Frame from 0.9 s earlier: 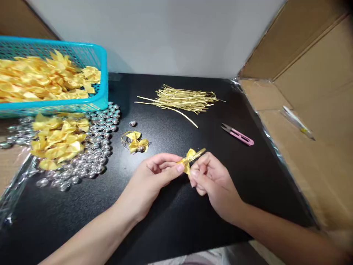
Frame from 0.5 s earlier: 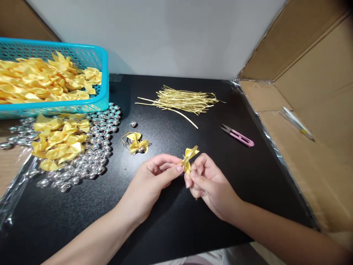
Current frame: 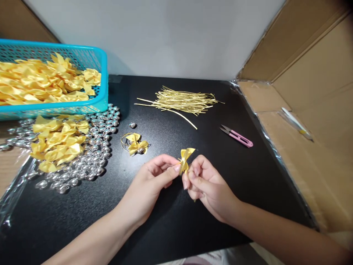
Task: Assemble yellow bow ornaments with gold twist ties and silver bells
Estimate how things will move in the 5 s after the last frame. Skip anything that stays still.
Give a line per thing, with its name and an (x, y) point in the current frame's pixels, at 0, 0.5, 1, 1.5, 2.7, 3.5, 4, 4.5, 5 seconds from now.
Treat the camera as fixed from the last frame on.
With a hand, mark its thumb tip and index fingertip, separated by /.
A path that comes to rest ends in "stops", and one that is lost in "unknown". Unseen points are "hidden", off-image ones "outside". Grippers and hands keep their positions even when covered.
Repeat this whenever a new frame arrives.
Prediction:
left hand: (184, 165)/(180, 171) (185, 165)/(179, 171) (183, 163)/(178, 165) (182, 162)/(177, 162) (188, 169)/(186, 165) (184, 166)/(183, 171) (183, 163)/(183, 169) stops

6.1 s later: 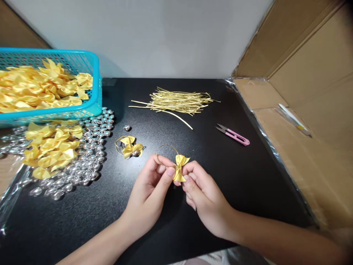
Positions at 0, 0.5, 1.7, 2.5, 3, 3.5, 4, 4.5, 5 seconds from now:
yellow bow ornament with gold loop and tie: (180, 168) (180, 170) (181, 171) (182, 171) (182, 172) (183, 173) (183, 173) (182, 173) (183, 176)
left hand: (178, 168)/(175, 173) (174, 166)/(174, 172) (176, 170)/(176, 175) (175, 171)/(175, 176) (174, 174)/(175, 179) (175, 177)/(175, 180) (176, 176)/(176, 180) (174, 177)/(176, 182) (174, 180)/(177, 186)
right hand: (182, 175)/(180, 184) (182, 179)/(181, 187) (183, 180)/(186, 188) (184, 179)/(187, 187) (183, 180)/(187, 188) (186, 180)/(189, 187) (184, 180)/(188, 188) (184, 181)/(186, 189) (182, 183)/(183, 189)

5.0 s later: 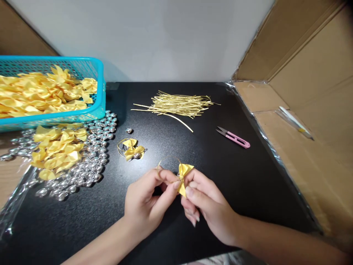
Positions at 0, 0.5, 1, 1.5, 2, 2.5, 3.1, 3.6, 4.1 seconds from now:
yellow bow ornament with gold loop and tie: (183, 178) (183, 182) (183, 182) (189, 190) (192, 195) (187, 186) (187, 185) (186, 188) (191, 193)
left hand: (174, 182)/(177, 188) (177, 184)/(176, 193) (179, 182)/(177, 190) (188, 192)/(184, 202) (191, 194)/(186, 203) (187, 185)/(182, 195) (186, 184)/(180, 193) (186, 187)/(177, 194) (183, 204)/(184, 214)
right hand: (182, 185)/(184, 192) (182, 190)/(185, 209) (184, 191)/(183, 201) (193, 178)/(192, 178) (205, 175)/(206, 176) (304, 147)/(283, 161) outside outside/(320, 141) (269, 142)/(268, 149)

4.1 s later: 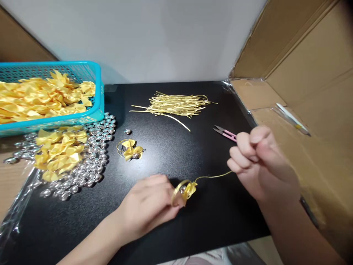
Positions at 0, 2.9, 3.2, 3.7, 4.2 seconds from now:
yellow bow ornament with gold loop and tie: (188, 191) (176, 185) (175, 182) (182, 186) (184, 189)
left hand: (180, 200)/(181, 210) (176, 181)/(168, 188) (175, 180)/(166, 187) (176, 190)/(176, 191) (177, 192)/(178, 196)

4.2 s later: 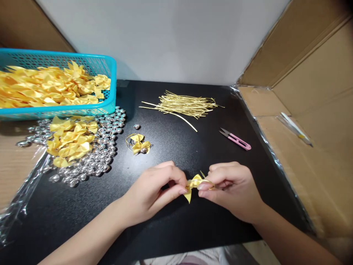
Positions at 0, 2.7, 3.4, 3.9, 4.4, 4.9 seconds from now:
yellow bow ornament with gold loop and tie: (192, 185) (194, 180) (189, 180) (192, 176) (189, 166) (183, 163)
right hand: (197, 191)/(200, 196) (203, 185)/(202, 186) (198, 173)/(196, 173) (193, 166)/(190, 167) (196, 160)/(193, 160) (188, 177)/(190, 174)

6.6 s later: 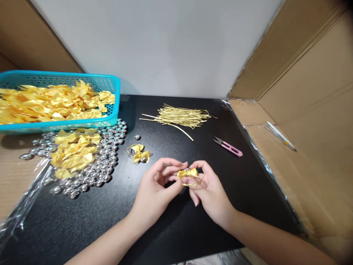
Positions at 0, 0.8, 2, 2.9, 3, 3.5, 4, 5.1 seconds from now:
yellow bow ornament with gold loop and tie: (188, 174) (187, 175) (177, 168) (191, 185) (191, 184) (191, 181) (186, 179) (191, 177)
left hand: (190, 179)/(180, 168) (188, 177)/(177, 168) (176, 167)/(159, 157) (190, 182)/(178, 172) (190, 182)/(178, 172) (189, 183)/(177, 169) (188, 180)/(173, 165) (189, 179)/(192, 184)
right hand: (183, 176)/(191, 173) (181, 179)/(190, 174) (178, 182)/(174, 182) (187, 173)/(188, 175) (189, 170)/(190, 173) (189, 170)/(191, 173) (183, 179)/(182, 174) (190, 169)/(191, 176)

